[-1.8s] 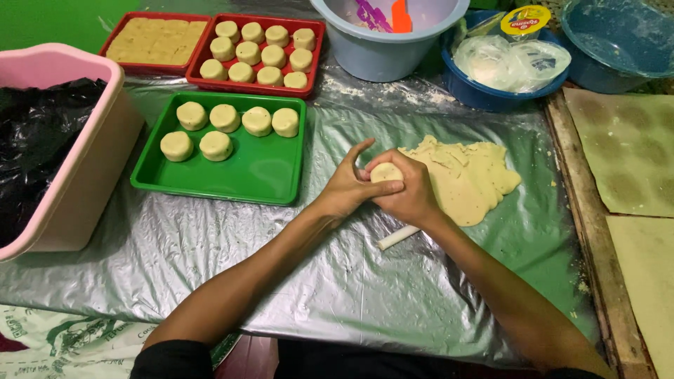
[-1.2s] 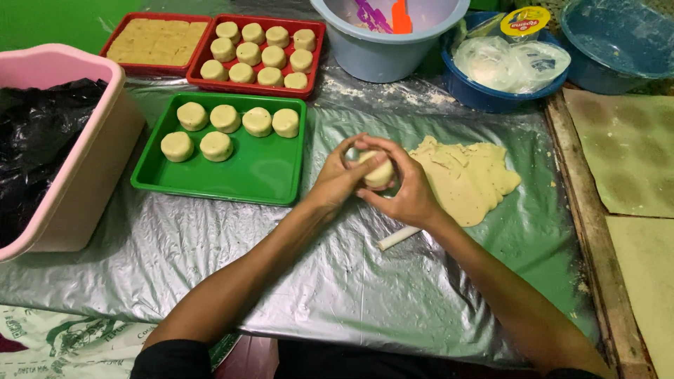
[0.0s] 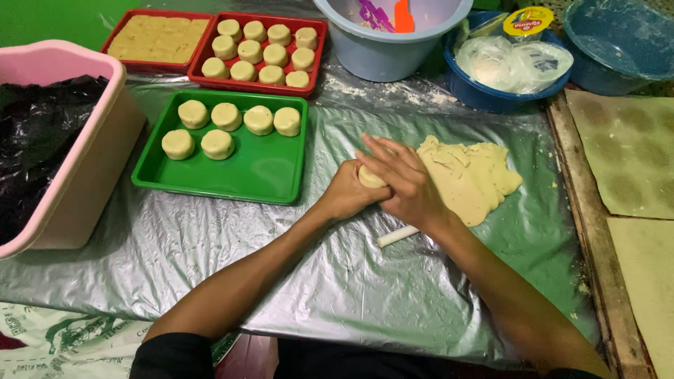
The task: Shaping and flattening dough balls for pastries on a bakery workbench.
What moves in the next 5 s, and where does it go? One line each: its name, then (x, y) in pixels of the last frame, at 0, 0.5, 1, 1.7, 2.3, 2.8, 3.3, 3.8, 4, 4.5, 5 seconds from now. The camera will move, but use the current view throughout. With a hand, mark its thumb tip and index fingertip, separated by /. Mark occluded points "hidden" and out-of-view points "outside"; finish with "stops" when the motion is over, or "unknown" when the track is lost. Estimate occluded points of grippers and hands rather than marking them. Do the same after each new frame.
left hand: (390, 195)/(390, 179) (387, 193)/(387, 178) (380, 161)/(368, 134) (385, 165)/(368, 138) (400, 188)/(378, 140) (390, 168)/(374, 141) (393, 178)/(378, 143) (394, 183)/(381, 144) (392, 177)/(377, 146) (389, 169)/(375, 142) (393, 170)/(380, 146)
right hand: (373, 175)/(357, 153) (375, 183)/(348, 160) (360, 187)/(362, 150) (365, 187)/(369, 161) (365, 189)/(368, 165) (363, 195)/(366, 174) (361, 191)/(365, 166) (366, 193)/(362, 162) (365, 193)/(363, 173) stops

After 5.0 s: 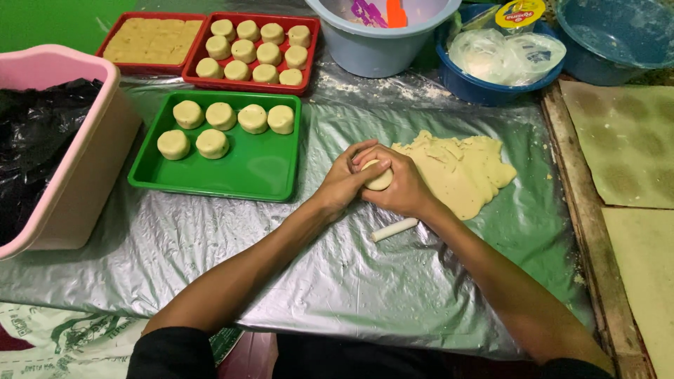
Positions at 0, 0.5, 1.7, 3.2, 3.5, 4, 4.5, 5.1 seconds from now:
round pale dough ball: (377, 175) (367, 163) (361, 169) (358, 166) (361, 163) (361, 161) (382, 144) (270, 144)
left hand: (389, 166)/(376, 142) (396, 185)/(377, 139) (390, 184)/(381, 167) (387, 178)/(377, 162) (389, 181)/(373, 149) (383, 163)/(374, 145) (385, 151)/(371, 137) (398, 195)/(393, 191)
right hand: (358, 190)/(359, 172) (362, 180)/(358, 150) (361, 178)/(346, 156) (361, 175)/(348, 158) (370, 171)/(356, 155) (367, 177)/(364, 139) (378, 160)/(384, 126) (274, 160)/(256, 135)

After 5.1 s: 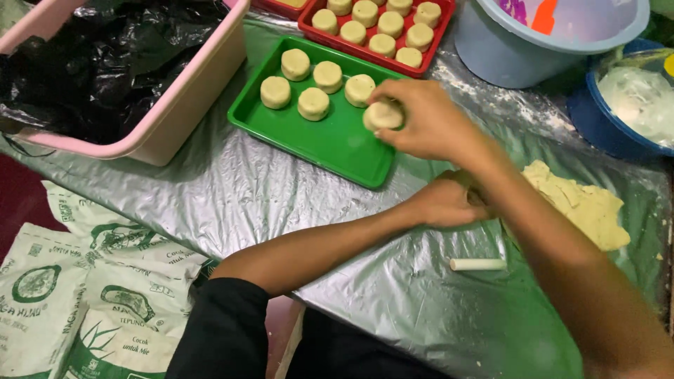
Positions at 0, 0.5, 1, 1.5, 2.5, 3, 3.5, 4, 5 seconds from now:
round pale dough ball: (383, 117) (344, 117) stops
pale dough portion: hidden hidden hidden hidden hidden hidden (596, 173) (601, 166) (455, 187)
left hand: (497, 212)/(485, 205) (486, 212)/(489, 193) (479, 218)/(482, 207) (480, 211)/(487, 195) (493, 214)/(513, 174) (510, 225)/(539, 183) (504, 228)/(523, 184) (505, 192)/(499, 164) (484, 161)/(464, 193)
right hand: (384, 135)/(375, 103) (343, 131)/(337, 106) (373, 136)/(367, 104) (537, 170)/(537, 154) (516, 159)/(529, 175) (552, 149)/(544, 184) (641, 132)/(600, 173) (667, 154)/(630, 151) (539, 173)/(541, 160)

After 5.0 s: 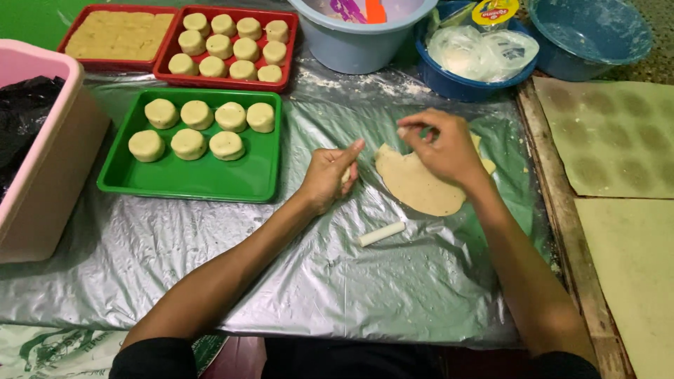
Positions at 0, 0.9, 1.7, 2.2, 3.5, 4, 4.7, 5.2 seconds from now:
pale dough portion: (345, 174) (348, 165) (348, 168) (338, 161) (359, 175) (358, 171) (364, 182) hidden
left hand: (359, 144)/(355, 176) (378, 169)/(367, 169) (355, 144)/(367, 144) (367, 152)/(355, 176) (371, 174)/(367, 183) (384, 175)/(370, 188) (367, 165)/(380, 167) (362, 140)/(362, 182)
right hand: (402, 138)/(399, 127) (400, 149)/(392, 141) (369, 168)/(357, 148) (387, 145)/(388, 136) (365, 176)/(358, 167) (383, 150)/(378, 141) (425, 149)/(416, 136) (402, 172)/(404, 165)

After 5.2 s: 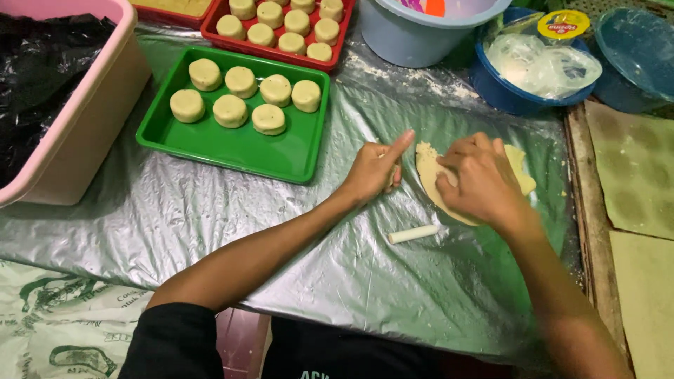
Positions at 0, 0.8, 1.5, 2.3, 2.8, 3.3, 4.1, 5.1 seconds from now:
pale dough portion: hidden hidden (385, 152) (376, 178) (370, 195) (384, 189) (414, 176) (398, 156)
left hand: (409, 137)/(399, 180) (375, 125)/(432, 147) (423, 149)/(420, 142) (360, 113)/(421, 138) (361, 113)/(415, 119) (379, 198)/(380, 100) (435, 200)/(400, 108) (416, 138)/(414, 164)
right hand: (440, 177)/(442, 169) (404, 133)/(402, 162) (389, 162)/(430, 103) (391, 155)/(388, 146) (339, 215)/(354, 166) (381, 206)/(389, 124) (487, 161)/(434, 95) (421, 162)/(421, 108)

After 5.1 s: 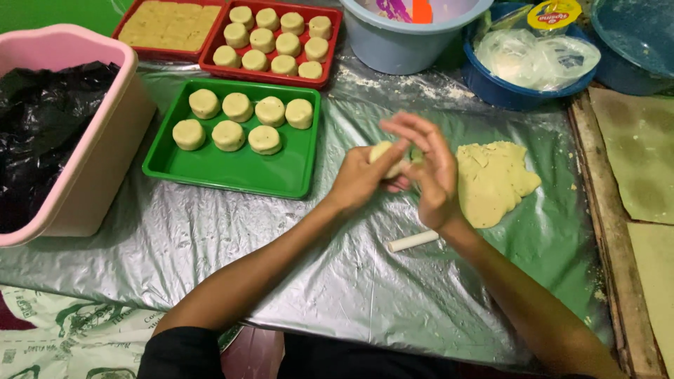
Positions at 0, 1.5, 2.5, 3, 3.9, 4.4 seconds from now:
pale dough portion: (388, 159) (394, 170) stops
left hand: (403, 141)/(406, 166) (411, 185)/(386, 130) (411, 184)/(389, 135) (408, 190)/(385, 122) (408, 178)/(384, 127) (400, 170)/(382, 138)
right hand: (404, 164)/(401, 111) (380, 179)/(378, 154) (380, 186)/(377, 165) (376, 186)/(375, 160) (385, 182)/(380, 156) (384, 178)/(384, 162)

